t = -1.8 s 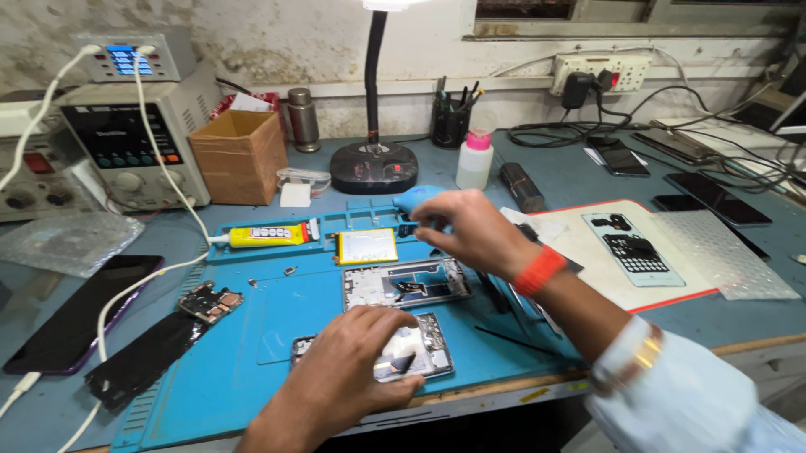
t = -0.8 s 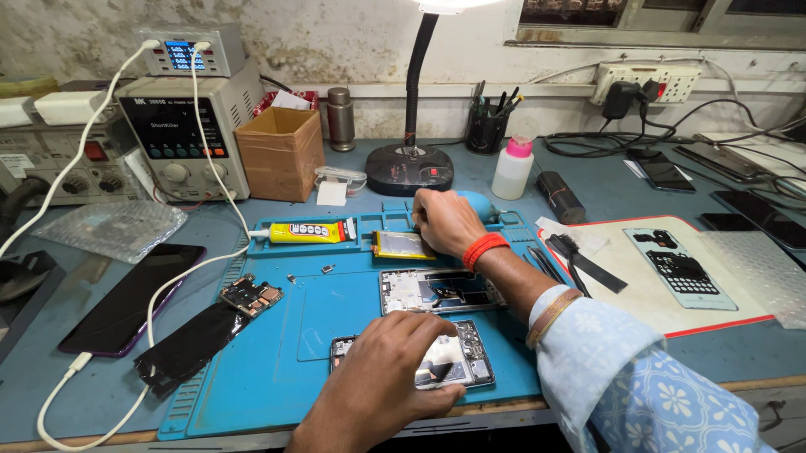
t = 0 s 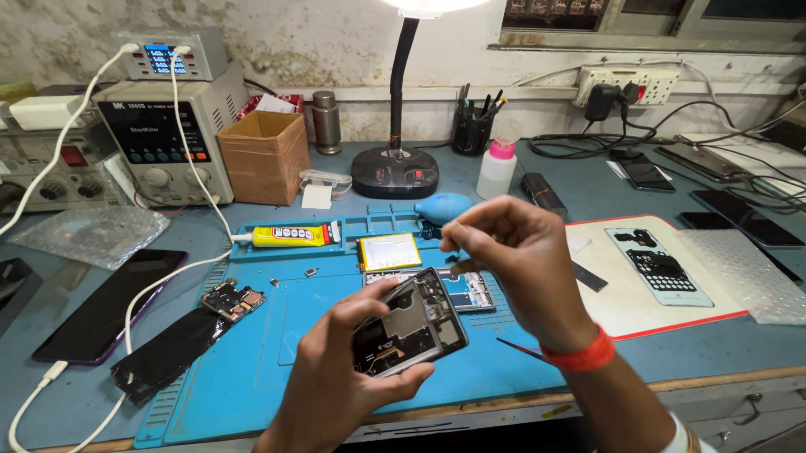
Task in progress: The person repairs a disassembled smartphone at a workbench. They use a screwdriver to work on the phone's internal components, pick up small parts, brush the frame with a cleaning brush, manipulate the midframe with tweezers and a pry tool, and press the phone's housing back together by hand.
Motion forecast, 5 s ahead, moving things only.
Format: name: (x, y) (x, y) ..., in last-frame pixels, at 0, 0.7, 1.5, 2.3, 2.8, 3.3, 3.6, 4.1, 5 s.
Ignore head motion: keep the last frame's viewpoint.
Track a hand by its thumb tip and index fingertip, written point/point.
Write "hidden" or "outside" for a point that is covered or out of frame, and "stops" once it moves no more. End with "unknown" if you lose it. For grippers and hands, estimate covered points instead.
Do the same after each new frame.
opened phone housing with dark internals: (401, 327) (396, 329) (403, 324) (389, 354) (388, 353) (388, 353) (388, 353) (388, 353) (377, 349)
left hand: (430, 374)/(383, 304) (417, 386)/(356, 317) (430, 371)/(375, 311) (435, 392)/(415, 341) (437, 391)/(418, 340) (437, 392)/(417, 341) (437, 390)/(416, 340) (432, 388)/(413, 336) (424, 394)/(404, 342)
right hand: (459, 229)/(455, 225) (450, 271)/(446, 262) (458, 273)/(454, 266) (409, 222)/(401, 214) (406, 222)/(401, 216) (405, 223)/(401, 216) (404, 224)/(402, 220) (415, 190)/(408, 177) (453, 315)/(451, 312)

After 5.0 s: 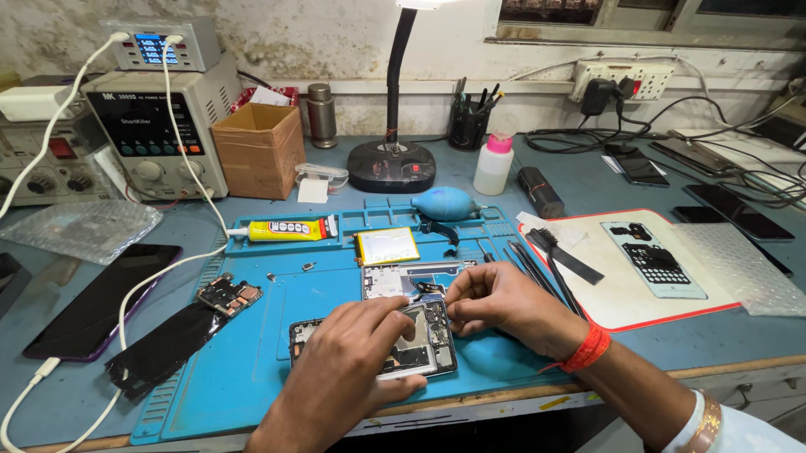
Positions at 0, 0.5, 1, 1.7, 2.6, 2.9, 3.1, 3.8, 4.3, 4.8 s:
opened phone housing with dark internals: (375, 344) (376, 343) (378, 353) (375, 355) (381, 355) (383, 363) (382, 364) (379, 365) (375, 360) (325, 290)
left hand: (422, 387)/(402, 336) (420, 389)/(403, 337) (420, 383)/(407, 323) (287, 252)/(290, 244) (399, 374)/(391, 307) (393, 410)/(386, 311) (377, 415)/(378, 309) (373, 409)/(367, 293) (345, 419)/(346, 301) (310, 288)/(353, 264)
right hand: (451, 309)/(448, 306) (464, 310)/(448, 309) (451, 303)/(440, 298) (431, 297)/(427, 293) (462, 287)/(458, 281) (437, 343)/(429, 292) (430, 409)/(411, 304) (424, 406)/(407, 308) (432, 341)/(407, 306) (412, 315)/(406, 286)

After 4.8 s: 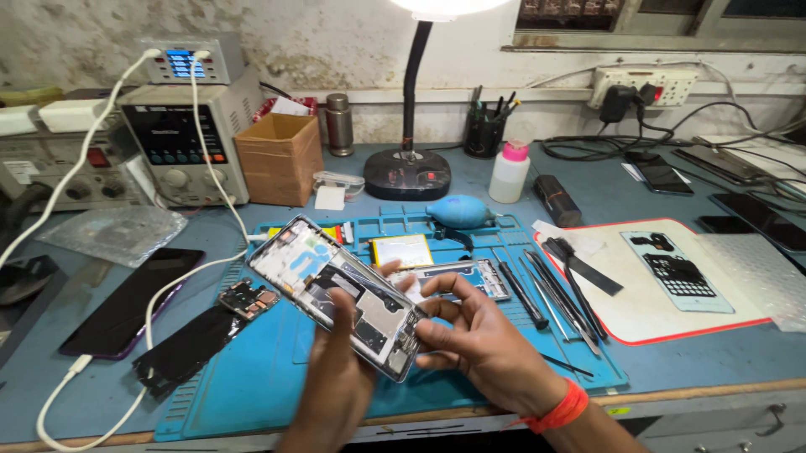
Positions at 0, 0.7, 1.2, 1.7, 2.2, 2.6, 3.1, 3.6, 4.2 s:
opened phone housing with dark internals: (340, 296) (378, 297) stops
left hand: (325, 294)/(368, 270) (349, 290)/(405, 292) (347, 290)/(403, 292) (347, 286)/(405, 291) (347, 287)/(405, 294) (345, 289)/(403, 294) (345, 289)/(402, 294) (346, 287)/(403, 292) (341, 281)/(400, 289)
right hand: (425, 323)/(420, 294) (415, 358)/(407, 343) (413, 359)/(409, 348) (413, 356)/(414, 347) (412, 357)/(410, 347) (412, 359)/(407, 348) (411, 360)/(405, 348) (411, 357)/(411, 348) (415, 350)/(406, 339)

